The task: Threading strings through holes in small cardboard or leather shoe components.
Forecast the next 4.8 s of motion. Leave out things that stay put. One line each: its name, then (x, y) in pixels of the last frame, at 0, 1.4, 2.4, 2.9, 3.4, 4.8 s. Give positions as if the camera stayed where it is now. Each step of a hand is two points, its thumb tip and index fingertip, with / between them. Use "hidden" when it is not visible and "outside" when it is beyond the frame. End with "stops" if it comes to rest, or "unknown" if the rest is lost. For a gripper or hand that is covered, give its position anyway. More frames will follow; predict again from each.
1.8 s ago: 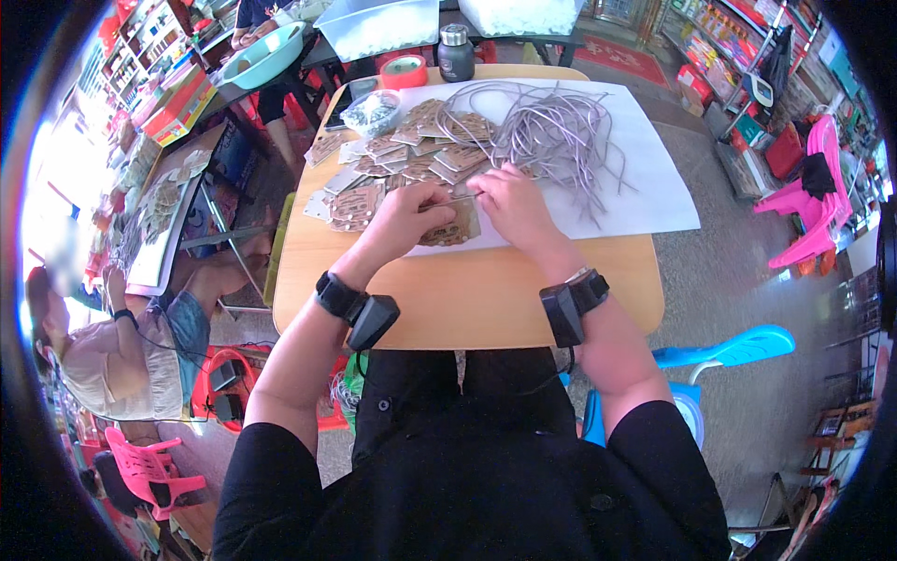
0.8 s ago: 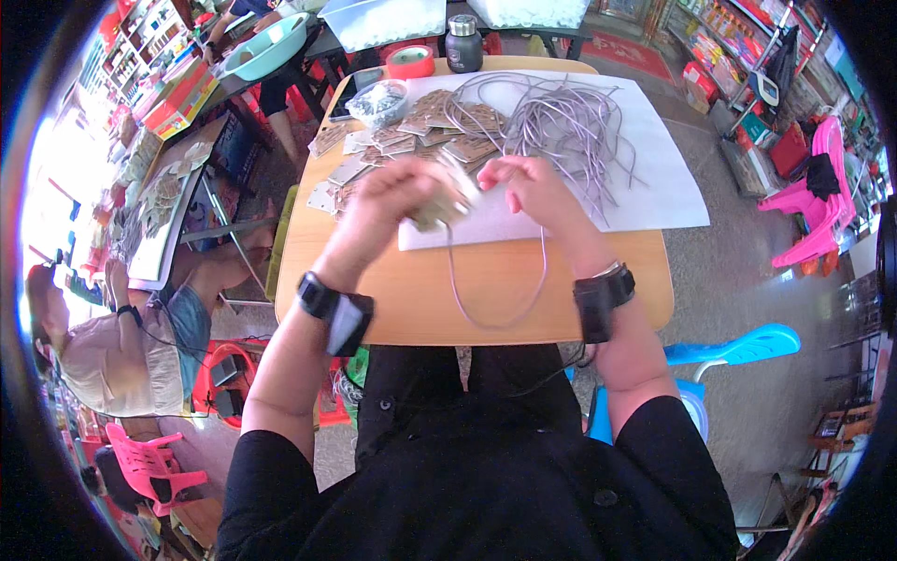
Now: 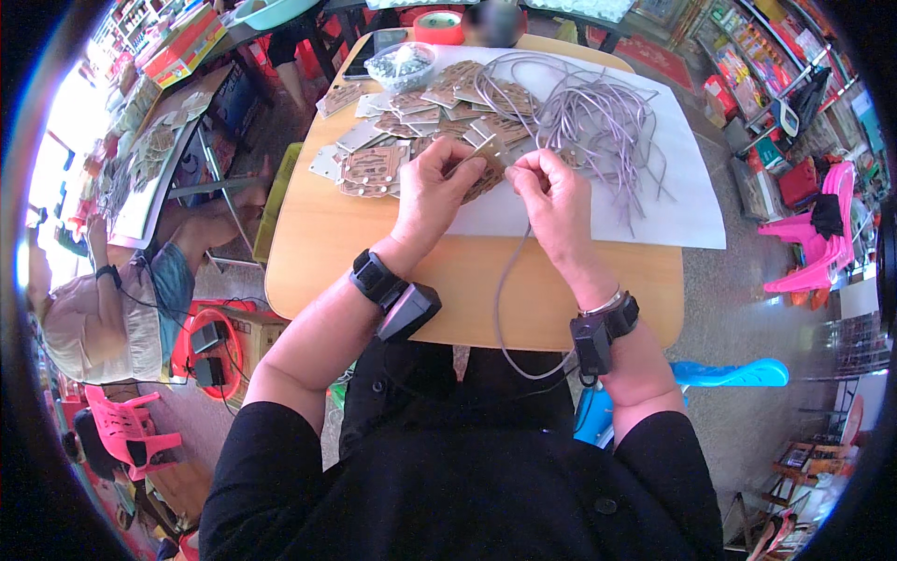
gray-purple string: (500, 316) (497, 317) (497, 318) (503, 319) (502, 318) (518, 288)
left hand: (480, 163)/(472, 163) (491, 180)/(489, 168) (490, 177)/(488, 164) (490, 176)/(488, 162) (492, 180)/(491, 166) (466, 177)/(477, 157)
right hand: (513, 168)/(516, 176) (521, 171)/(514, 186) (515, 167)/(517, 182) (509, 170)/(515, 172) (507, 170)/(512, 177) (584, 198)/(600, 205)

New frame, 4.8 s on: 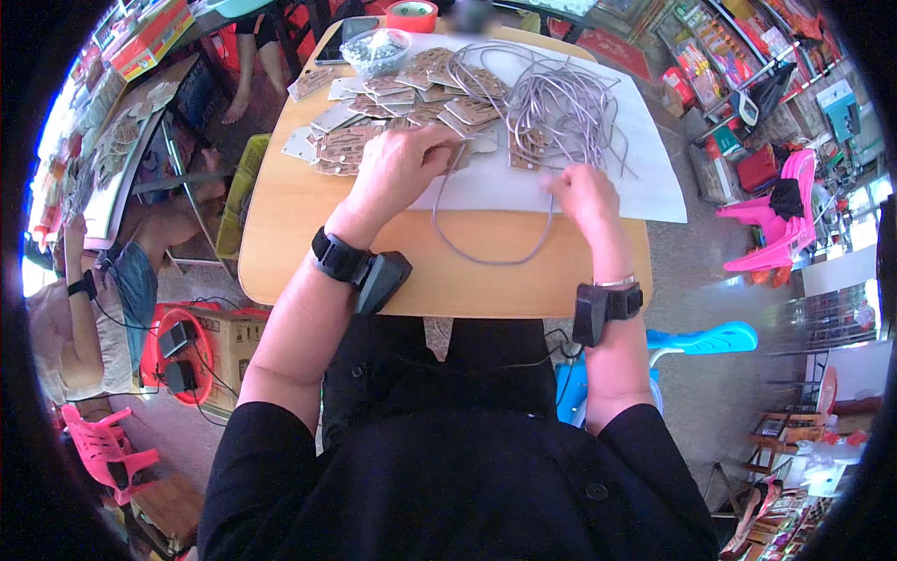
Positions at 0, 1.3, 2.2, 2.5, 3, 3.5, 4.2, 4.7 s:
brown cardboard shoe component: (453, 156) (446, 174) (477, 182) (471, 192) (466, 187) (461, 187) (458, 170) (474, 157)
gray-purple string: (493, 262) (511, 200) (477, 203) (480, 225) (470, 219) (532, 171) (545, 160) (493, 139)
left hand: (444, 154)/(454, 135) (445, 174)/(452, 162) (482, 168)/(481, 145) (489, 170)/(489, 150) (474, 158)/(473, 156) (469, 176)/(469, 164) (464, 163)/(460, 146) (458, 128)/(471, 153)
right hand: (553, 177)/(568, 184) (611, 110)/(607, 114) (503, 138)/(502, 134) (492, 150)/(493, 144) (492, 155)/(487, 144) (585, 103)/(578, 106) (604, 106)/(612, 109) (505, 140)/(509, 138)

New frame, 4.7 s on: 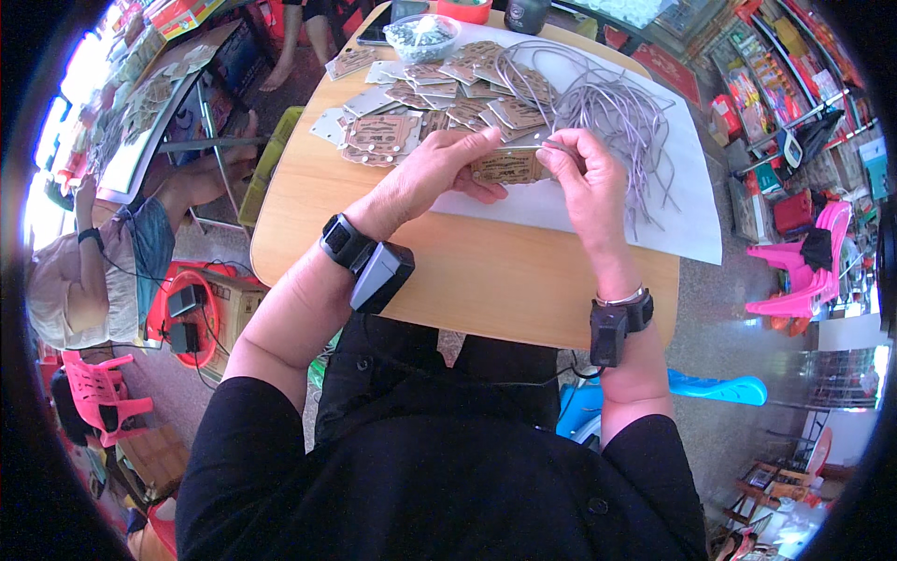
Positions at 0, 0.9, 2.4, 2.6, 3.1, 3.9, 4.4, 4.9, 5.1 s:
brown cardboard shoe component: (510, 164) (508, 168) (516, 172) (508, 173) (504, 142) (532, 214) (521, 194) stops
gray-purple string: (533, 147) (528, 162) (545, 192) (544, 203) (568, 202) (521, 247) (498, 255) stops
left hand: (496, 131)/(507, 158) (510, 184)/(509, 163) (512, 169)/(508, 161) (514, 179)/(512, 167) (473, 138)/(489, 146) (508, 202)/(522, 199) (494, 185)/(507, 182) (501, 174)/(514, 181) (501, 176)/(515, 178)
right hand: (546, 150)/(550, 149) (530, 161)/(532, 163) (527, 163)/(522, 171) (528, 159)/(524, 166) (602, 132)/(593, 132) (573, 146)/(575, 137) (538, 179)/(534, 176) stops

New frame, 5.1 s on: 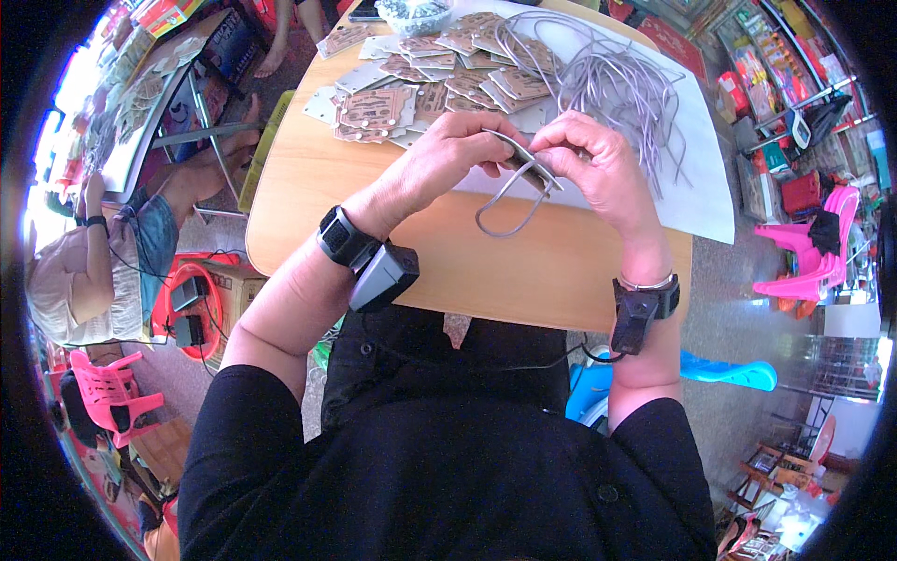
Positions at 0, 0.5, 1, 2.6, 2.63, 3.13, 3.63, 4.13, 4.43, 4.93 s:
brown cardboard shoe component: (530, 165) (529, 172) (522, 167) (520, 162) (521, 163) (513, 155) (520, 161) (527, 165) (526, 168) (521, 173)
gray-purple string: (505, 229) (496, 241) (493, 231) (499, 226) (500, 227) (512, 200) (516, 211) stops

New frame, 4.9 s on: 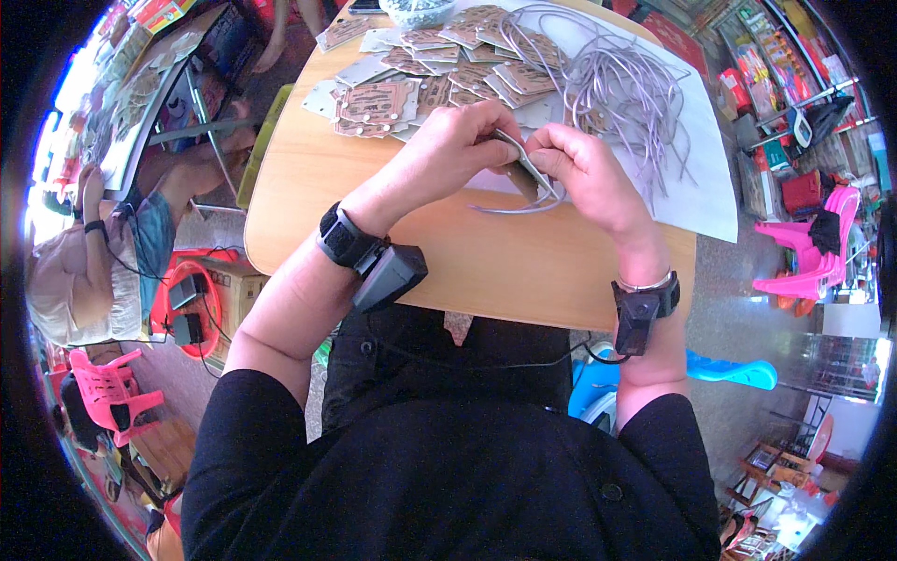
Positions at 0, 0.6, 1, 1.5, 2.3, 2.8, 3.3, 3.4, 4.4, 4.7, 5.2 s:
gray-purple string: (521, 210) (522, 213) (515, 218) (520, 221) (519, 231) (519, 232) (520, 234) (522, 235) (524, 231) (523, 239) (514, 244)
left hand: (507, 150)/(514, 142) (507, 145)/(512, 139) (506, 145)/(511, 139) (511, 139)/(516, 141) (509, 135)/(514, 134) (510, 132)/(514, 136) (509, 136)/(515, 144) (510, 136)/(516, 145) (509, 139)/(517, 144) (507, 128)/(512, 134) (509, 138)/(511, 146)
right hand: (529, 155)/(528, 156) (536, 148)/(534, 145) (532, 149)/(532, 150) (534, 145)/(534, 147) (537, 142)/(530, 138) (536, 147)/(531, 144) (535, 147)/(535, 143) (534, 151)/(533, 147) (529, 147)/(520, 152) (538, 136)/(529, 134) (529, 155)/(527, 141)

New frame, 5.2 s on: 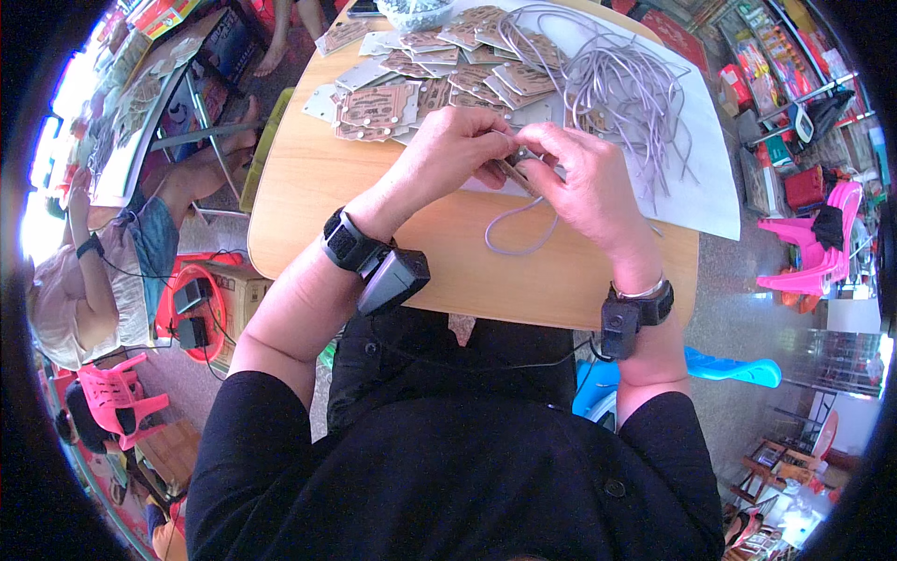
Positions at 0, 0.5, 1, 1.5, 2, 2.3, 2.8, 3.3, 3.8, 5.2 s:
brown cardboard shoe component: (519, 171) (542, 167) (547, 154) (544, 165) (549, 230) (551, 199) (550, 182) (559, 211) (560, 238) (551, 240)
gray-purple string: (519, 245) (560, 169) (558, 184) (562, 179) (571, 157) (571, 180) (565, 175) (570, 216) (568, 199) (667, 191)
left hand: (513, 140)/(514, 147) (510, 134)/(506, 139) (516, 129)/(510, 125) (525, 143)/(518, 137) (539, 196)/(538, 201) (531, 167)/(532, 175) (527, 154)/(527, 158) (540, 175)/(537, 182) (550, 204)/(548, 207) (541, 218)/(550, 204)
right hand: (532, 157)/(530, 143) (613, 100)/(596, 103) (585, 150)/(578, 157) (598, 117)/(588, 122) (600, 49)/(591, 55) (602, 85)/(610, 90) (560, 183)/(567, 158) (609, 178)/(583, 193) (581, 155)/(577, 165) (753, 143)/(741, 132)

